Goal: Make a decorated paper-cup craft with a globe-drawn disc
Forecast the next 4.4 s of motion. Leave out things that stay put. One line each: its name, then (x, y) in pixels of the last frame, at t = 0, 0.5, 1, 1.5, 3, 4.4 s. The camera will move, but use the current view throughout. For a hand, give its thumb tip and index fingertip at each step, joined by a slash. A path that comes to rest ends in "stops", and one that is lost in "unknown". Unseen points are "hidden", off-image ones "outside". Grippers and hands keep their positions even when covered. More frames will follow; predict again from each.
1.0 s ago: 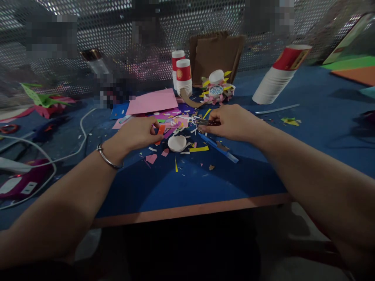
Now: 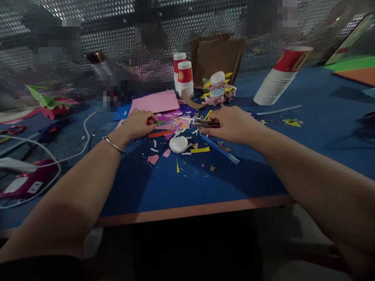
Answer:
green paper strip: (159, 123) (157, 122) (185, 136) (184, 132) (183, 126) (174, 116)
left hand: (156, 126)/(157, 125) (161, 123)/(159, 115) (193, 134)/(183, 130) (187, 127)/(177, 124) (193, 125)/(183, 124) (189, 122)/(185, 122)
right hand: (202, 130)/(211, 130) (198, 127)/(208, 128) (186, 125)/(198, 124) (185, 120)/(197, 128) (188, 118)/(203, 129) (185, 129)/(198, 129)

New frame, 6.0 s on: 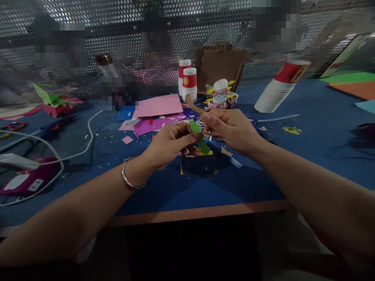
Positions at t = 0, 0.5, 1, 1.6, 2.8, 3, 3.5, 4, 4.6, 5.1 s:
green paper strip: (199, 137) (199, 141) (200, 141) (198, 133) (191, 133) (196, 139) (190, 134) (184, 120) (192, 126) (193, 127)
dark-handled snips: hidden (210, 122) (212, 111) hidden hidden (213, 110) (210, 113) hidden hidden hidden
left hand: (207, 140)/(198, 139) (205, 141)/(196, 145) (205, 134)/(200, 129) (208, 131)/(191, 132) (187, 117)/(190, 127) (204, 130)/(195, 130) (197, 136)/(196, 123) (190, 132)/(190, 109) (196, 140)/(200, 117) (197, 140)/(201, 119)
right hand: (200, 114)/(213, 132) (193, 131)/(203, 131) (198, 126)/(203, 125) (198, 122)/(200, 130) (198, 116)/(208, 126) (196, 119)/(206, 121) (196, 117)/(204, 123) (192, 124)/(198, 137) (190, 130)/(204, 141) (189, 130)/(204, 143)

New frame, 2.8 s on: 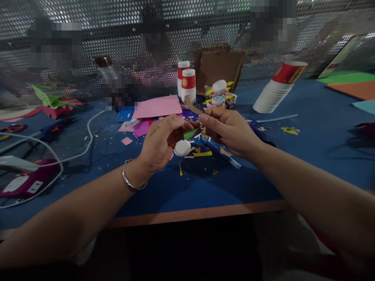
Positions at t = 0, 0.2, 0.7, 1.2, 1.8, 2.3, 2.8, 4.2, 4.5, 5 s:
green paper strip: (190, 133) (195, 140) (189, 135) (183, 121) (191, 127) (192, 128) (188, 143) (198, 163) stops
dark-handled snips: hidden (212, 112) (208, 114) hidden hidden hidden hidden (210, 135) (211, 136) (219, 131)
left hand: (186, 118)/(189, 128) (203, 131)/(194, 131) (196, 137)/(195, 124) (189, 133)/(189, 110) (195, 141)/(199, 118) (197, 141)/(200, 120) (193, 147)/(192, 129) (180, 140)/(176, 141) (176, 141)/(177, 142) (188, 142)/(190, 144)
right hand: (197, 117)/(207, 127) (194, 120)/(205, 121) (195, 118)/(203, 124) (191, 125)/(197, 138) (189, 131)/(203, 142) (188, 131)/(203, 144) (195, 123)/(208, 135) (207, 136)/(216, 140) (208, 138)/(217, 141) (224, 127)/(222, 128)

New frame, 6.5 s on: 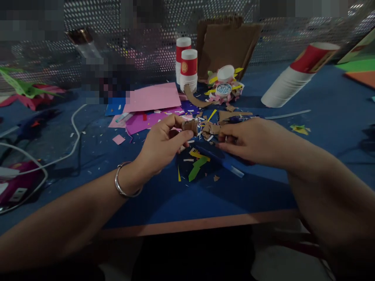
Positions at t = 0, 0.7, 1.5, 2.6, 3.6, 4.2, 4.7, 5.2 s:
small brown cardboard piece: (190, 127) (188, 128) (199, 130) (195, 134) stops
left hand: (194, 133)/(187, 131) (192, 129)/(186, 131) (204, 130)/(193, 132) (205, 136)/(187, 138) (205, 136)/(188, 140) (208, 137)/(188, 139) (208, 132)/(189, 139) (212, 134)/(191, 139)
right hand: (219, 143)/(221, 143) (230, 149)/(239, 151) (205, 134)/(210, 137) (193, 131)/(205, 137) (196, 132)/(207, 140) (198, 127)/(210, 141) (198, 130)/(214, 140) (198, 127)/(215, 139)

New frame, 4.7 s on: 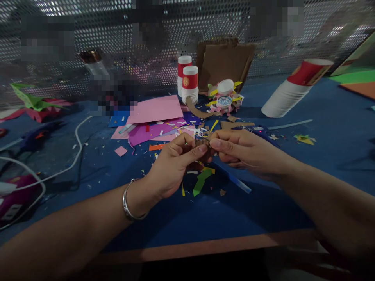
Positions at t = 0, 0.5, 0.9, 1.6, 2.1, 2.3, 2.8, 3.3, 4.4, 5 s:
small brown cardboard piece: (203, 147) (201, 147) (201, 140) (198, 139) (190, 141) (195, 143) (195, 138) (190, 137) (211, 160) (200, 144)
left hand: (214, 145)/(193, 151) (218, 147)/(196, 152) (211, 141)/(203, 149) (207, 141)/(196, 148) (201, 147)/(190, 149) (200, 154)/(193, 152) (203, 145)/(194, 144) (192, 134)/(188, 145) (220, 159)/(204, 168) (206, 136)/(198, 150)
right hand: (204, 143)/(219, 152) (203, 140)/(220, 152) (203, 143)/(213, 149) (208, 137)/(221, 150) (202, 145)/(210, 151) (202, 146)/(212, 151) (204, 143)/(214, 151) (212, 151)/(219, 149) (210, 161)/(229, 172) (217, 147)/(224, 160)

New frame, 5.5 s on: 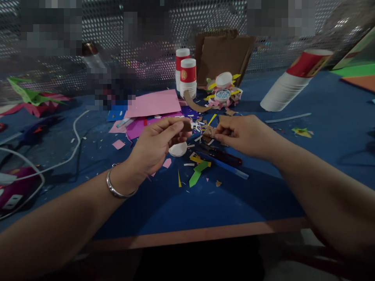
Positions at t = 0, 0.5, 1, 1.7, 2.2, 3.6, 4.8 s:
small brown cardboard piece: (185, 125) (177, 142) (167, 138) (180, 149) (180, 146) (190, 134) hidden
left hand: (187, 123)/(190, 125) (190, 143)/(181, 140) (168, 142)/(169, 135) (181, 148)/(178, 147) (180, 148)/(179, 145) (192, 134)/(191, 134) (191, 169)/(197, 174)

